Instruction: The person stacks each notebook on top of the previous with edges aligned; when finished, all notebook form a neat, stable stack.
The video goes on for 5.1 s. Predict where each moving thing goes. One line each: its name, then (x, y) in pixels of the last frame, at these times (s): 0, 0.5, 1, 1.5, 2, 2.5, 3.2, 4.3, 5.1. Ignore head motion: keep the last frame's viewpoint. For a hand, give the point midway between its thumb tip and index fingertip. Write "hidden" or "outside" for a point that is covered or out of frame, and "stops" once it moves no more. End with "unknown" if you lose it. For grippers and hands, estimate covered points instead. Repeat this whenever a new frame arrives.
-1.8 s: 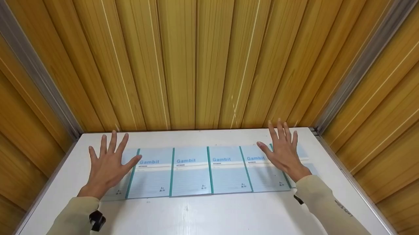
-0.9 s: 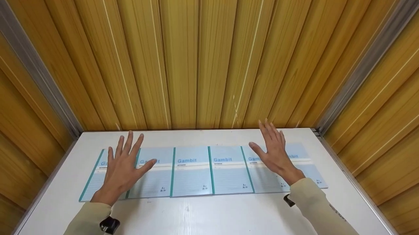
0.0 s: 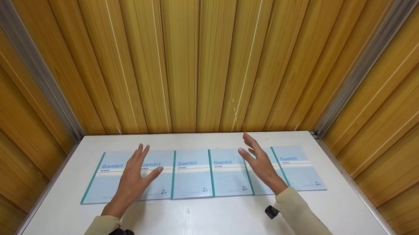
left hand: (159, 158) (167, 163) (168, 166) (172, 171) (176, 176) (183, 186) (184, 191) (184, 191) (184, 195)
right hand: (246, 143) (236, 150) (227, 156) (222, 165) (218, 171) (212, 178) (210, 188) (210, 189) (210, 192)

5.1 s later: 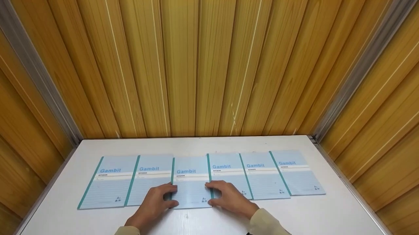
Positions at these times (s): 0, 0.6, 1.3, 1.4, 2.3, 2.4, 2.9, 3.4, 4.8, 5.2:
light blue Gambit notebook: (192, 182) (191, 185) (191, 189) (191, 189) (191, 189) (191, 188) (191, 188) (191, 185) (204, 176) (214, 174)
left hand: (183, 200) (183, 203) (183, 208) (182, 209) (175, 215) (175, 215) (173, 206) (175, 201) (189, 195) (200, 193)
right hand: (209, 196) (210, 199) (210, 203) (210, 202) (214, 213) (214, 213) (216, 207) (215, 202) (228, 187) (238, 187)

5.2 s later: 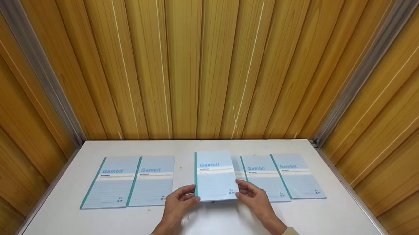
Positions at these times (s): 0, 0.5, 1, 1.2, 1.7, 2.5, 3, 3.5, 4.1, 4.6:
light blue Gambit notebook: (215, 176) (225, 177) (230, 178) (230, 178) (229, 179) (229, 179) (229, 179) (229, 179) (224, 180) (219, 179)
left hand: (201, 195) (211, 194) (217, 196) (218, 197) (219, 199) (218, 200) (219, 199) (218, 199) (213, 202) (207, 202)
right hand: (239, 189) (248, 190) (254, 191) (255, 192) (254, 195) (253, 197) (253, 197) (252, 197) (247, 199) (240, 201)

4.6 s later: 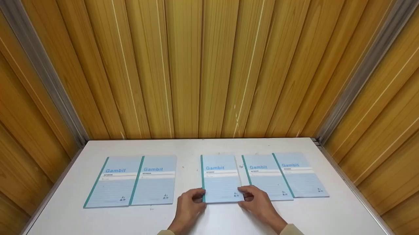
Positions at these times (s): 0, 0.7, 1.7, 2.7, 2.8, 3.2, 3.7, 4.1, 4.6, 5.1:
light blue Gambit notebook: (221, 178) (212, 178) stops
left hand: (209, 201) (199, 203) (198, 202) (197, 203) (197, 203) (197, 202) (188, 195) (167, 189) (143, 188) (136, 190)
right hand: (242, 199) (233, 199) (232, 198) (232, 199) (232, 199) (233, 199) (231, 187) (216, 184) (194, 184) (179, 187)

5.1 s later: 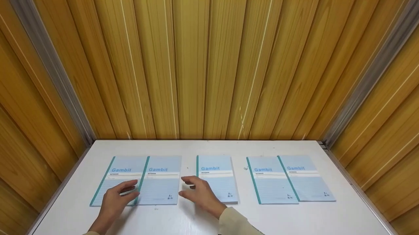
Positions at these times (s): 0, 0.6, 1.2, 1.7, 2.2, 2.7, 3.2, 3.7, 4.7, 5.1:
left hand: (141, 190) (142, 197) (143, 199) (145, 202) (146, 205) (147, 207) (149, 209) (151, 210) (149, 206) (148, 202)
right hand: (184, 188) (176, 194) (176, 196) (179, 197) (181, 201) (182, 202) (184, 204) (182, 202) (184, 201) (183, 195)

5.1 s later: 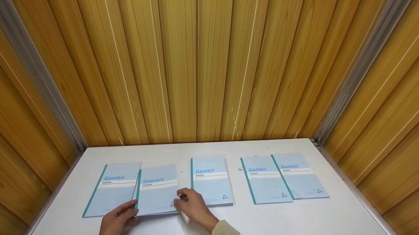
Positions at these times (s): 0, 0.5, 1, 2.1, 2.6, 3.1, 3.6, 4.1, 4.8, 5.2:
light blue Gambit notebook: (158, 190) (159, 190) (161, 188) (188, 178) (198, 178) (208, 179) (211, 180) stops
left hand: (143, 209) (143, 207) (145, 207) (171, 197) (184, 196) (193, 196) (198, 201) stops
right hand: (178, 199) (179, 196) (183, 193) (209, 187) (220, 187) (228, 189) (232, 192) (231, 195) (230, 199) (231, 199)

